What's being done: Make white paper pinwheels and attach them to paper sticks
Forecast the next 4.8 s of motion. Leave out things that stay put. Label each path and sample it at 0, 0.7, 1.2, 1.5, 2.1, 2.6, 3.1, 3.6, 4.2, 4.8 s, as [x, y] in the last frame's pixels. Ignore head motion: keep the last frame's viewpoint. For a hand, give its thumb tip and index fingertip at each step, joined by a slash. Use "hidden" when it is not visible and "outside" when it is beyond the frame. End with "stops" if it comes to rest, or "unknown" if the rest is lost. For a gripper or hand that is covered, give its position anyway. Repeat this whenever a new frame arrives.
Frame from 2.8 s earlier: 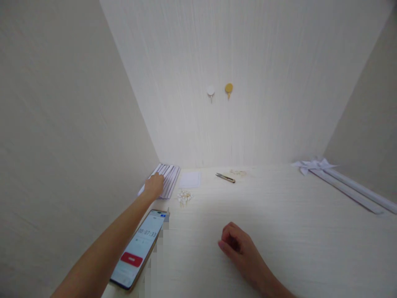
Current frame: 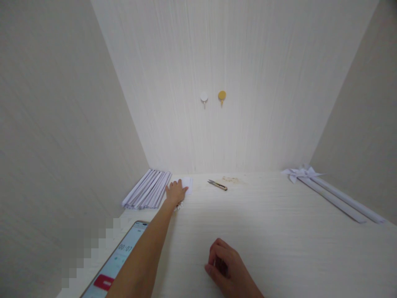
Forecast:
white paper square: [185, 185] [187, 185] [186, 179] [203, 248] [190, 235] [194, 252] [194, 240] [193, 239] [192, 237] [195, 238]
left hand: [186, 186]/[181, 183] [183, 185]/[183, 183] [182, 175]/[185, 175] [202, 225]/[207, 227] [196, 230]/[197, 227] [196, 232]/[194, 238] [186, 225]/[186, 206] [195, 236]/[195, 237] [196, 232]/[191, 242] [197, 230]/[191, 239]
right hand: [210, 269]/[212, 271] [210, 269]/[212, 272] [211, 256]/[216, 262] [223, 235]/[224, 236] [216, 242]/[213, 230] [223, 230]/[227, 239] [222, 232]/[228, 236] [223, 230]/[222, 230] [219, 236]/[220, 239] [219, 236]/[224, 245]

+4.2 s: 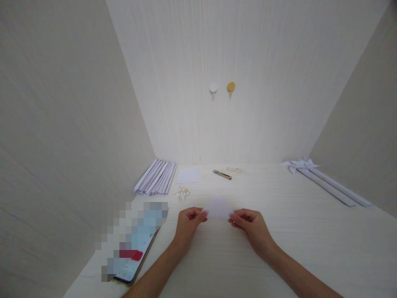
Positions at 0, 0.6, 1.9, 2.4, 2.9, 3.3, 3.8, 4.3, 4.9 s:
white paper square: [218, 209] [219, 210] [228, 211] [228, 211] [228, 210] [227, 210] [227, 209] [230, 210] [231, 209]
left hand: [209, 212]/[205, 220] [210, 211]/[204, 218] [224, 223]/[223, 243] [224, 224]/[221, 245] [224, 224]/[220, 244] [225, 226]/[221, 244] [227, 229]/[222, 244] [225, 223]/[226, 239] [229, 233]/[226, 241]

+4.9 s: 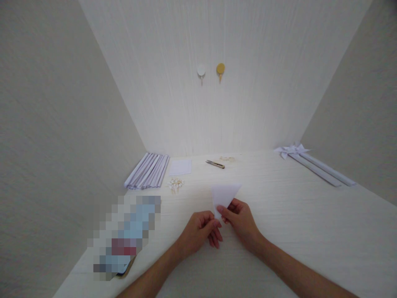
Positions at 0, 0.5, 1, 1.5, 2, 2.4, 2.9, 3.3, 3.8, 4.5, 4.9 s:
white paper square: [223, 197] [223, 197] [226, 197] [227, 196] [223, 200] [219, 201] [215, 207] stops
left hand: [221, 220]/[218, 228] [223, 216]/[224, 227] [221, 215]/[221, 229] [223, 225]/[221, 235] [224, 221]/[222, 230] [219, 217]/[217, 230] [223, 217]/[223, 224] [221, 217]/[222, 228] [222, 213]/[223, 219] stops
right hand: [216, 207]/[220, 210] [215, 210]/[220, 211] [217, 206]/[222, 210] [220, 204]/[224, 206] [214, 213]/[219, 215] [224, 200]/[224, 200] [218, 206]/[220, 207] [227, 197]/[223, 197] [225, 198]/[224, 200] [227, 196]/[224, 197] [227, 196]/[226, 202]

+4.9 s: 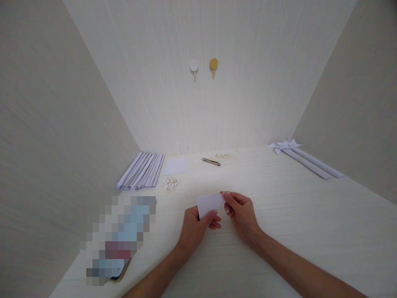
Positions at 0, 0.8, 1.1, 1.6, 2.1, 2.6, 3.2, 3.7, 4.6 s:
white paper square: [210, 204] [210, 204] [210, 204] [210, 204] [207, 203] [209, 203] [210, 204] [203, 209] [207, 207]
left hand: [216, 210]/[218, 217] [216, 210]/[218, 217] [217, 210]/[218, 218] [217, 211]/[218, 217] [214, 208]/[215, 213] [216, 210]/[218, 216] [216, 212]/[214, 218] [205, 211]/[202, 196] [190, 194]/[199, 195]
right hand: [222, 193]/[221, 199] [223, 194]/[220, 195] [224, 194]/[221, 196] [226, 191]/[222, 194] [218, 195]/[222, 208] [222, 195]/[227, 209] [230, 188]/[227, 196] [215, 209]/[213, 207] [220, 196]/[214, 199]

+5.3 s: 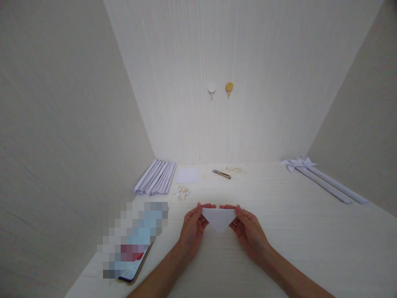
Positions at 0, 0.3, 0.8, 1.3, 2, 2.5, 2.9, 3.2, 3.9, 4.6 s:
white paper square: [219, 218] [219, 219] [232, 226] [232, 232] [233, 231] [226, 234] [224, 243] [223, 246] [225, 256] [218, 254]
left hand: [202, 202]/[209, 206] [202, 201]/[207, 208] [221, 216]/[219, 222] [225, 225]/[221, 239] [227, 230]/[210, 242] [223, 222]/[215, 236] [224, 224]/[217, 239] [223, 219]/[218, 235] [217, 217]/[211, 232] [215, 214]/[210, 226]
right hand: [237, 205]/[227, 207] [234, 206]/[226, 211] [238, 204]/[234, 215] [236, 209]/[236, 221] [234, 206]/[232, 218] [227, 212]/[227, 220] [224, 216]/[223, 224] [224, 219]/[218, 209] [219, 228]/[216, 206] [214, 230]/[215, 232]

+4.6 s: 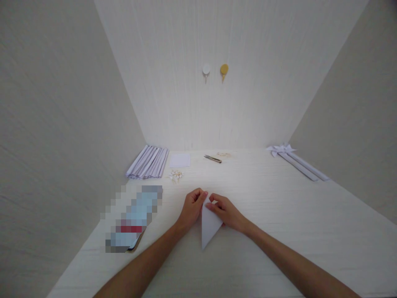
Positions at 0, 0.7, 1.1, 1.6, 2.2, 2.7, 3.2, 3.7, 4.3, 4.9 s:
white paper square: [210, 223] [208, 212] [212, 204] [216, 199] [217, 196] [210, 191] [208, 199] [210, 188] stops
left hand: [207, 191]/[203, 202] [208, 193]/[200, 205] [208, 195]/[203, 205] [208, 199]/[204, 204] [207, 193]/[196, 204] [194, 181]/[198, 191] [204, 190]/[201, 195] [204, 190]/[202, 199] [205, 191]/[201, 200] [209, 197]/[205, 183]
right hand: [207, 205]/[207, 206] [210, 195]/[216, 206] [214, 191]/[217, 200] [221, 186]/[223, 196] [223, 184]/[224, 195] [219, 197]/[208, 191] [213, 192]/[214, 195] [213, 192]/[214, 194] [217, 187]/[218, 195] [214, 191]/[223, 200]

